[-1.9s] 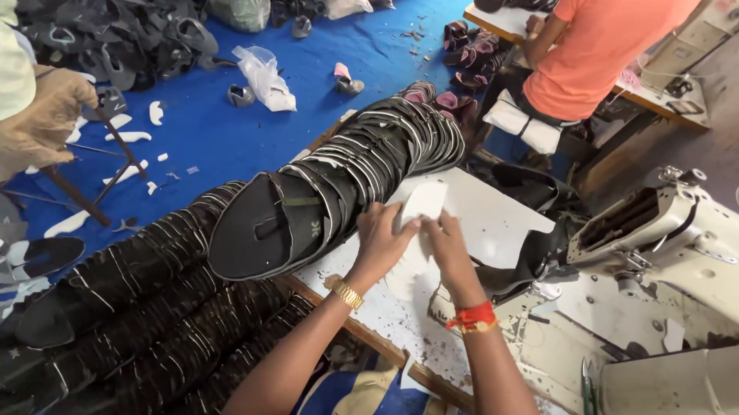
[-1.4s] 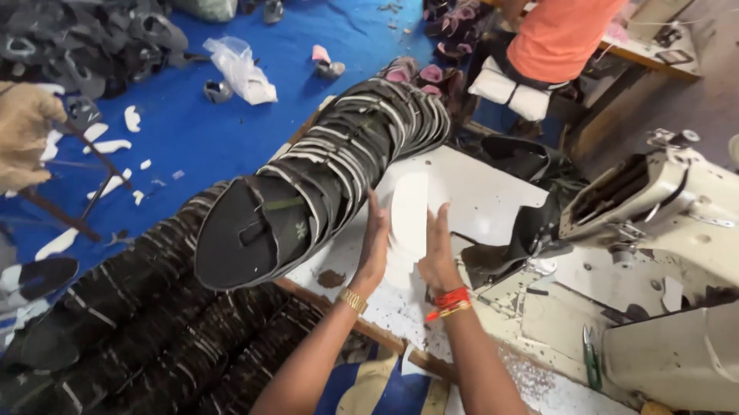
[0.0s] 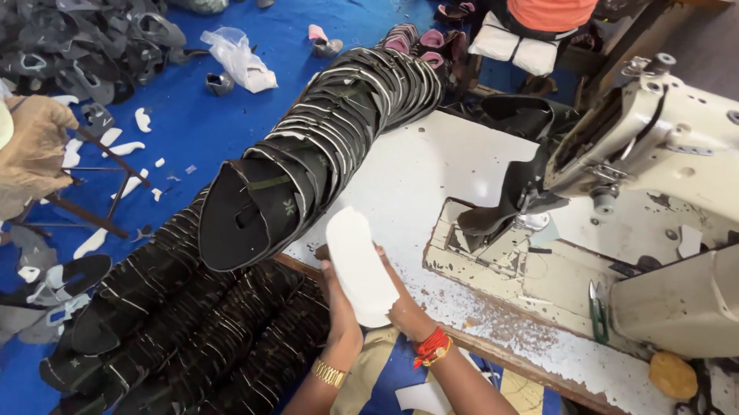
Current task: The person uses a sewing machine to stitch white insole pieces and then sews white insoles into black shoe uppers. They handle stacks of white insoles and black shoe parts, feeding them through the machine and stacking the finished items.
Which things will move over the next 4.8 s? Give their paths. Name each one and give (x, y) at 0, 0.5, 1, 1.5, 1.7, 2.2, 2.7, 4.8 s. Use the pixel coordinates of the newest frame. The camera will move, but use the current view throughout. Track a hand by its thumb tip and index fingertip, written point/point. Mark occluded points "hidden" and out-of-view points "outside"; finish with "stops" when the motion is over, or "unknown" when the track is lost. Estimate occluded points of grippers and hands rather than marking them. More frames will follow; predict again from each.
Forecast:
stack of white insole pieces: (360, 267) (368, 293) (519, 336) (641, 290) (646, 290) (639, 287) (636, 280) (636, 280)
black shoe upper: (245, 216) (245, 216) (245, 216) (245, 216) (245, 216) (245, 216) (245, 216) (423, 281)
left hand: (323, 265)/(332, 261) (342, 282)/(360, 262) (479, 314)/(506, 306) (625, 262)/(640, 272) (626, 255)/(621, 264) (633, 261)/(620, 246) (578, 297)/(569, 271) (395, 318)/(398, 306)
right hand: (373, 272)/(372, 244) (405, 276)/(389, 251) (569, 335)/(528, 307) (657, 323)/(669, 292) (634, 336)/(678, 293) (641, 314)/(668, 289) (735, 349)/(737, 341) unknown

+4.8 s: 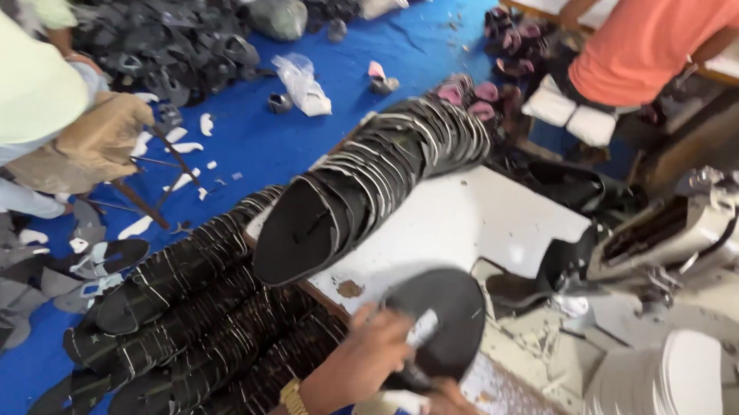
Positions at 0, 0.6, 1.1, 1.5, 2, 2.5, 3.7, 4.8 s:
black shoe upper: (432, 323) (442, 311) (445, 312) (452, 312) (450, 314) (508, 303) (498, 297) (498, 284)
white insole piece: hidden (437, 385) (480, 292) (483, 285) hidden hidden hidden hidden
left hand: (398, 359)/(402, 348) (424, 313)/(434, 302) (446, 310)/(453, 292) (449, 311)/(456, 292) (469, 289)/(476, 286) (535, 278)/(532, 260) (537, 264)/(536, 241) (506, 303)/(509, 252)

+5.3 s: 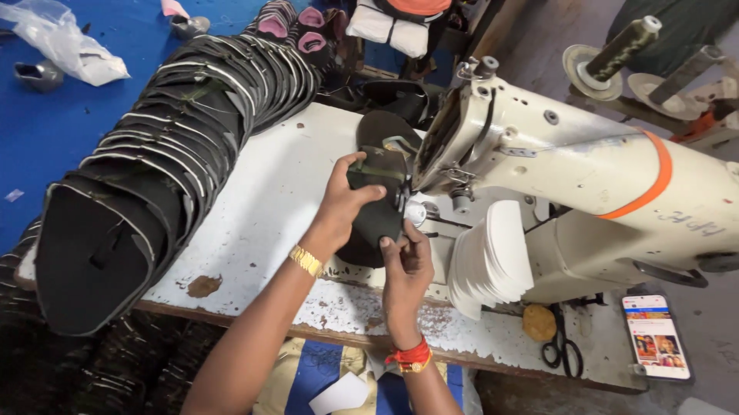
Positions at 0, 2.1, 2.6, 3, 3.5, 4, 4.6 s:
black shoe upper: (98, 256) (14, 325) outside (217, 227) (291, 289) (298, 297) (323, 289)
white insole piece: hidden (395, 316) (378, 325) (327, 365) (320, 357) (379, 280) hidden
left hand: (382, 192)/(368, 158) (118, 229)/(77, 221) (109, 232)/(76, 219) (260, 313)/(268, 317) (261, 320)/(278, 301) (290, 302)/(302, 283) (308, 294)/(315, 271)
right hand: (388, 243)/(404, 223) (410, 339)/(408, 327) (390, 332)/(384, 320) (356, 351)/(356, 332) (333, 351)/(341, 354) (388, 285)/(392, 263) (329, 328)/(340, 270)

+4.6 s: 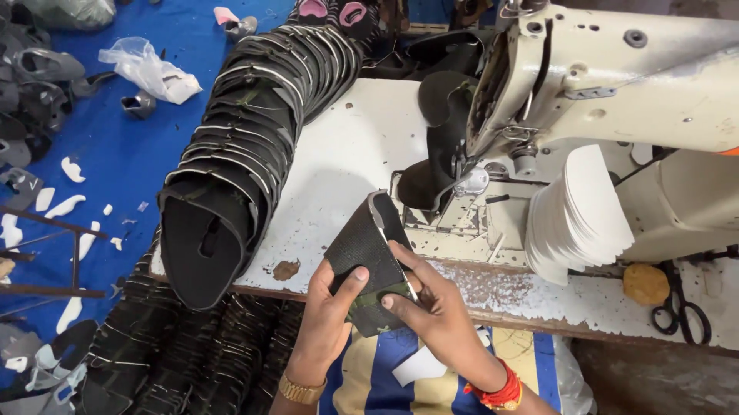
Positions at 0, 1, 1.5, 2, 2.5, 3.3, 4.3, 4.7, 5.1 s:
black shoe upper: (436, 167) (436, 167) (436, 167) (477, 86) (457, 97) (457, 97) hidden hidden hidden
black shoe upper: (369, 265) (443, 223) (430, 192) (440, 195) (432, 191) (425, 212) (430, 177) stops
black shoe upper: (204, 242) (204, 242) (204, 242) (204, 242) (204, 242) (204, 242) (204, 242) (204, 242) (164, 277)
white insole piece: hidden hidden hidden hidden hidden hidden (577, 176) (610, 198) (521, 254)
left hand: (362, 270)/(368, 247) (455, 201)/(448, 182) (452, 165)/(460, 146) (457, 172)/(462, 155) (442, 223)/(414, 175) (428, 245)/(428, 192) (451, 140)/(436, 72) (155, 222)/(126, 239) (164, 238)/(170, 246)
right hand: (388, 302)/(392, 243) (465, 257)/(474, 214) (476, 221)/(481, 201) (479, 142)/(477, 125) (508, 206)/(496, 208) (434, 272)/(441, 255) (579, 200)/(604, 188) (613, 236)/(626, 232) unknown

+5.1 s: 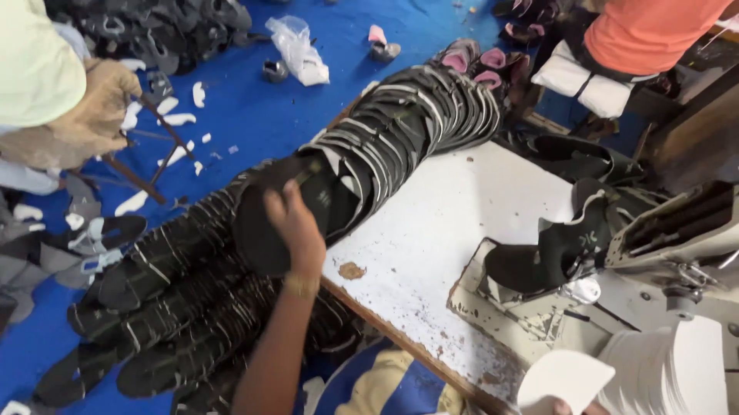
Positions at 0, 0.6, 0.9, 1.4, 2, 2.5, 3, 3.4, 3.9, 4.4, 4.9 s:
black shoe upper: (545, 254) (545, 254) (545, 254) (545, 254) (545, 254) (545, 254) (545, 254) (545, 254) (688, 136) hidden hidden
black shoe upper: (283, 213) (438, 309) (439, 302) (474, 295) (469, 309) (536, 310) (523, 268) (525, 267) (531, 271) (519, 286) (521, 265)
white insole piece: (605, 372) (457, 374) (452, 379) (489, 282) hidden hidden hidden hidden hidden hidden hidden
left hand: (296, 182)/(295, 190) (386, 324)/(380, 315) (423, 300)/(432, 297) (455, 297)/(460, 281) (472, 280)/(488, 281) (564, 292)/(562, 274) (561, 254)/(565, 249) (565, 250)/(569, 243) (557, 245)/(534, 238) (533, 312)/(525, 244) (534, 279)/(533, 232)

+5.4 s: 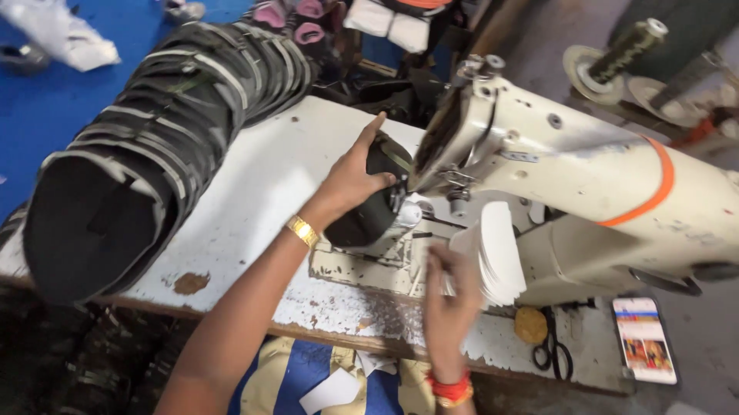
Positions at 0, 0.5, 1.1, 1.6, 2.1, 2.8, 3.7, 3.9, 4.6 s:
black shoe upper: (369, 202) (390, 189) (390, 189) (390, 189) (390, 189) (390, 189) (390, 189) hidden hidden
black shoe upper: (92, 227) (92, 227) (88, 243) (312, 270) (295, 284) (297, 275) (359, 267) (380, 247) (375, 229)
white insole piece: hidden (521, 222) (452, 285) (390, 315) (312, 353) (322, 247) hidden hidden hidden
left hand: (393, 181)/(380, 111) (336, 161)/(319, 136) (117, 173)/(119, 191) unknown
right hand: (431, 257)/(437, 243) (505, 249)/(535, 237) (457, 301)/(469, 295) (315, 345)/(315, 346) (320, 354)/(322, 351) (346, 291)/(339, 255) (378, 306)/(391, 264) (398, 284)/(410, 244) (438, 225)/(435, 206)

